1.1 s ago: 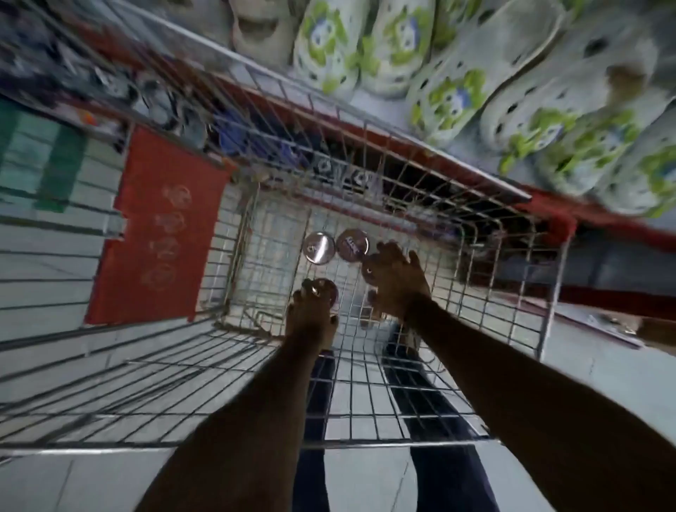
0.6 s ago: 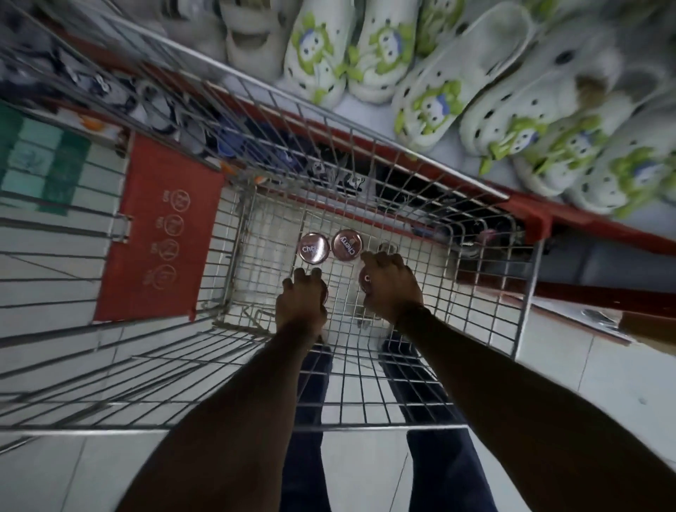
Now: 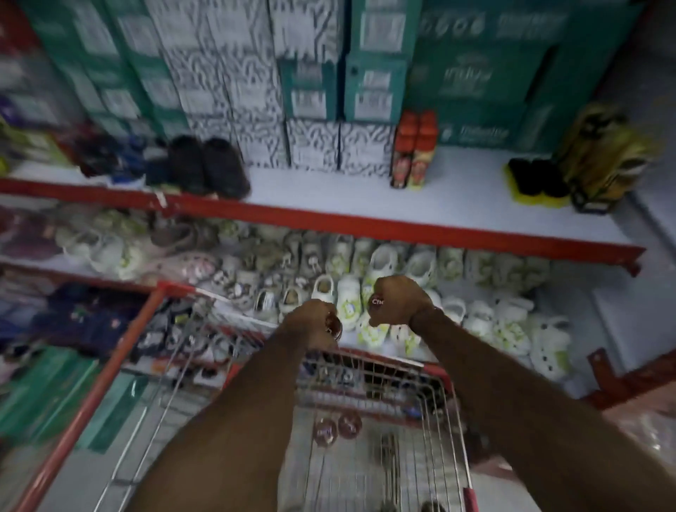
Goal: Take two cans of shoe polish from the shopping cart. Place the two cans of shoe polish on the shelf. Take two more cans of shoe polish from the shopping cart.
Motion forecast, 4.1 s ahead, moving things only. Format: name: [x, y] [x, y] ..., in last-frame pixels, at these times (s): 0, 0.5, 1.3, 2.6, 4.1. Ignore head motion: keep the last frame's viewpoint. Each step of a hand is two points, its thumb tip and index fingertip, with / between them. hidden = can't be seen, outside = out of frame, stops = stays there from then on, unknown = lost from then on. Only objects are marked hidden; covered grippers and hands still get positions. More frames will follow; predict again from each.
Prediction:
round dark red shoe polish tin: [333, 326] [436, 205] [459, 172] [453, 167] [453, 167]
round dark red shoe polish tin: [377, 303] [481, 199] [483, 175] [485, 170] [485, 170]
round dark red shoe polish tin: [324, 432] [324, 432] [324, 432] [324, 432] [322, 356]
round dark red shoe polish tin: [350, 425] [350, 425] [350, 425] [350, 425] [357, 354]
left hand: [334, 345]/[337, 320] [440, 220]/[438, 202] [458, 187]/[469, 168] [396, 269]/[398, 236] [327, 376]/[325, 344]
right hand: [374, 318]/[386, 302] [476, 206]/[491, 199] [495, 187]/[487, 176] [423, 256]/[433, 256] [355, 353]/[361, 348]

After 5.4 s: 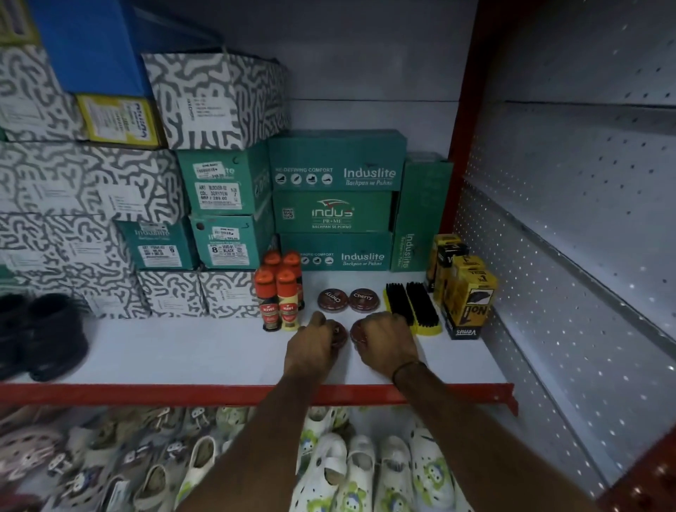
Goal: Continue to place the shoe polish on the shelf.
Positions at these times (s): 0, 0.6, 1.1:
round dark red shoe polish tin: [335, 334] [339, 321] [337, 316]
round dark red shoe polish tin: [360, 333] [365, 320] [363, 315]
left hand: [336, 345]/[339, 336] [336, 347]/[335, 317] [339, 345]/[336, 313]
right hand: [364, 344]/[362, 339] [371, 344]/[361, 322] [370, 338]/[359, 318]

